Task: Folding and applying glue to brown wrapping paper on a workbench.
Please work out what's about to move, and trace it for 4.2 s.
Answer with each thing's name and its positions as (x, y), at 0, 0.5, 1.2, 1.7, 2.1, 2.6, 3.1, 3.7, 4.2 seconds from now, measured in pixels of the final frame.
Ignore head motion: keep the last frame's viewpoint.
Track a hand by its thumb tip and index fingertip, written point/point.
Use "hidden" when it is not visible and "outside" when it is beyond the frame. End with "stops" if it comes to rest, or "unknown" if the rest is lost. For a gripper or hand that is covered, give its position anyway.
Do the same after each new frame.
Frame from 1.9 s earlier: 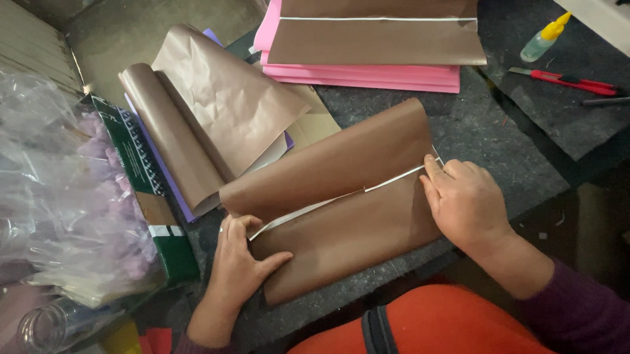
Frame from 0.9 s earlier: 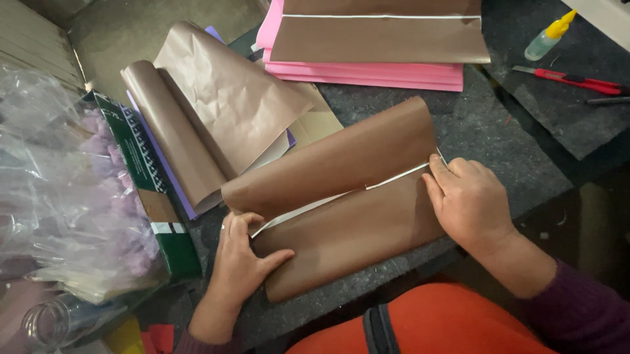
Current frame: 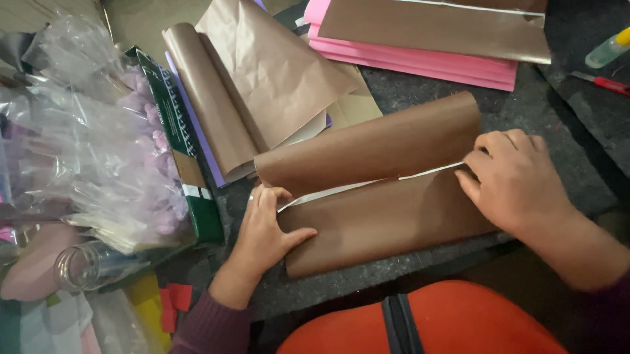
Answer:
left hand: (312, 230)/(287, 195) (307, 229)/(283, 195) (296, 218)/(275, 197) (301, 229)/(278, 198) (299, 228)/(278, 202) (295, 232)/(275, 221) (407, 232)/(390, 167) (405, 235)/(384, 171) (398, 227)/(373, 172)
right hand: (462, 176)/(470, 164) (429, 155)/(428, 149) (422, 168)/(410, 158) (416, 181)/(406, 160) (415, 185)/(406, 163) (413, 186)/(406, 164) (418, 186)/(406, 163) (431, 166)/(423, 151) (426, 165)/(419, 153)

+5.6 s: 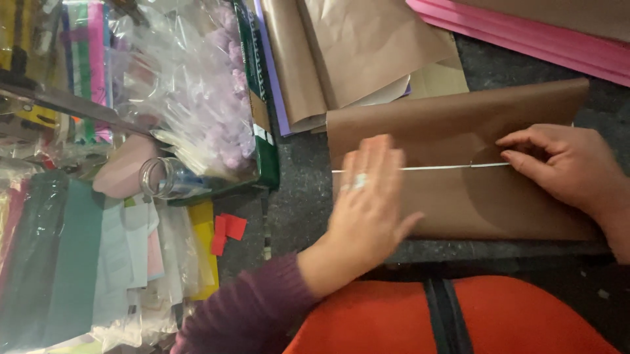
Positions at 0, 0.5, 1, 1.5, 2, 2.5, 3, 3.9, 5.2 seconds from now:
folded brown wrapping paper: (459, 165) (465, 161) (461, 158) (457, 159) (460, 160) (459, 161) (462, 159) (458, 161) (471, 159)
left hand: (415, 214)/(380, 148) (479, 206)/(483, 142) (478, 204)/(482, 148) (489, 191)/(517, 140) (492, 193)/(513, 141) (493, 194)/(516, 141) (517, 218)/(526, 140) (511, 220)/(521, 145) (589, 187)/(583, 110)
right hand: (508, 157)/(505, 142) (517, 157)/(510, 138) (549, 135)/(542, 120) (497, 198)/(530, 141) (517, 192)/(548, 144) (594, 205)/outside (530, 239)/(577, 178) (481, 169)/(514, 102) (512, 166)/(512, 104)

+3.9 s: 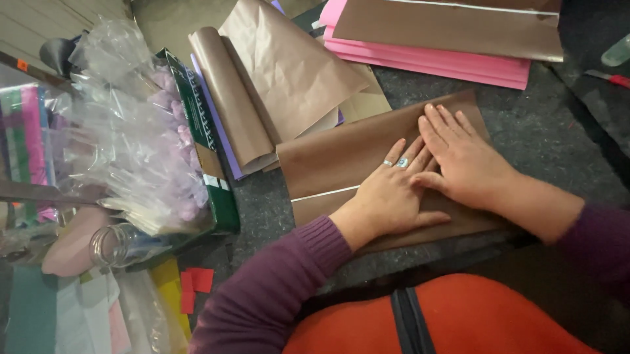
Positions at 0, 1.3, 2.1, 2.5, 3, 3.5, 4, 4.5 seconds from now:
folded brown wrapping paper: (392, 177) (404, 173) (407, 172) (408, 171) (408, 171) (418, 172) (441, 152) (453, 157)
left hand: (447, 222)/(440, 154) (500, 181)/(476, 118) (501, 140)/(448, 94) (474, 147)/(420, 103) (409, 170)/(338, 139) (351, 234)/(300, 222) (337, 225)/(324, 196) (429, 170)/(415, 131)
right hand: (413, 181)/(424, 119) (441, 172)/(425, 120) (442, 176)/(425, 125) (437, 186)/(429, 113) (431, 186)/(430, 114) (440, 181)/(436, 110) (466, 181)/(451, 126) (446, 161)/(431, 115)

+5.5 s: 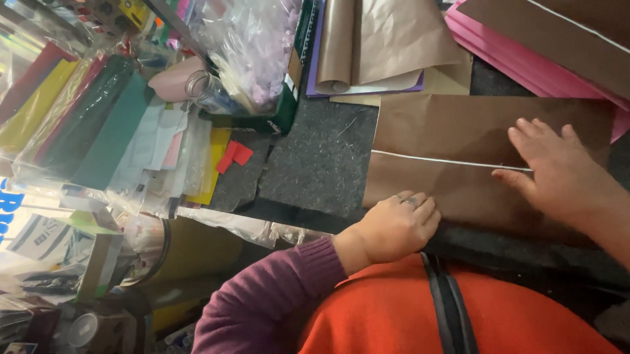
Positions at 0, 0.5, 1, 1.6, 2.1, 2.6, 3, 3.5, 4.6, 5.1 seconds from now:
folded brown wrapping paper: (487, 165) (489, 167) (485, 168) (489, 165) (489, 166) (485, 162) (478, 163) (475, 160) (486, 170) (479, 169)
left hand: (426, 229)/(429, 217) (466, 280)/(493, 232) (453, 276)/(475, 219) (419, 222)/(410, 184) (422, 214)/(408, 169) (420, 215)/(406, 170) (421, 219)/(405, 171) (419, 219)/(404, 171) (421, 228)/(406, 174) (421, 228)/(406, 176)
right hand: (497, 177)/(515, 130) (495, 264)/(510, 198) (491, 269)/(517, 202) (488, 229)/(520, 211) (429, 189)/(428, 151) (408, 148)/(410, 102) (401, 163)/(402, 114) (392, 154)/(390, 110) (427, 126)/(432, 91) (453, 110)/(465, 86)

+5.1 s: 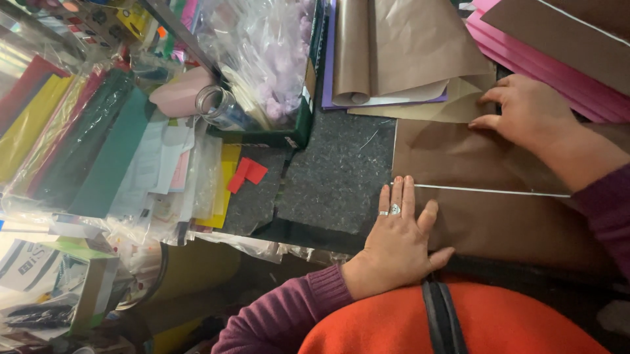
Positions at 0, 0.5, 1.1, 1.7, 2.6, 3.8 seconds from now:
folded brown wrapping paper: (512, 193) (510, 192) (510, 192) (514, 196) (449, 189) (453, 182)
tan kraft paper sheet: (465, 103) (461, 97) (457, 88) (473, 86) stops
left hand: (450, 254)/(430, 199) (450, 255)/(430, 198) (451, 257)/(432, 200) (451, 258)/(429, 199) (414, 214)/(392, 180) (388, 153)/(346, 120)
right hand: (472, 126)/(483, 101) (471, 114)/(477, 95) (469, 103)/(472, 85) (471, 179)/(508, 127) (436, 168)/(477, 120) (483, 159)/(543, 117)

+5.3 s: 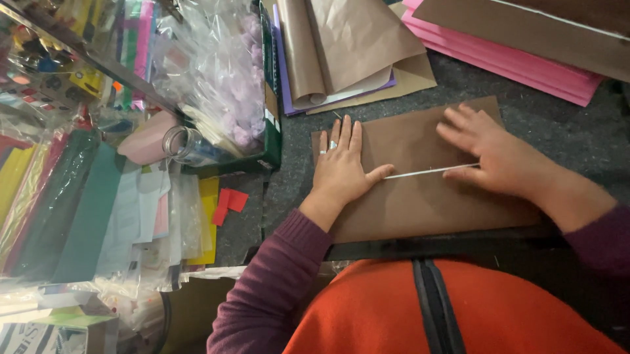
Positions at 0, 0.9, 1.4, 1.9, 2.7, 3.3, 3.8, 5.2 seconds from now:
glue bottle with yellow nozzle: hidden hidden outside outside (490, 167) (518, 155) (517, 154) (475, 166)
left hand: (392, 170)/(353, 122) (413, 191)/(425, 175) (406, 181)/(407, 177) (434, 178)/(437, 164) (432, 157)/(439, 147) (441, 165)/(441, 157) (439, 161)/(440, 156) (438, 137)/(442, 133)
right hand: (446, 182)/(441, 121) outside outside unknown

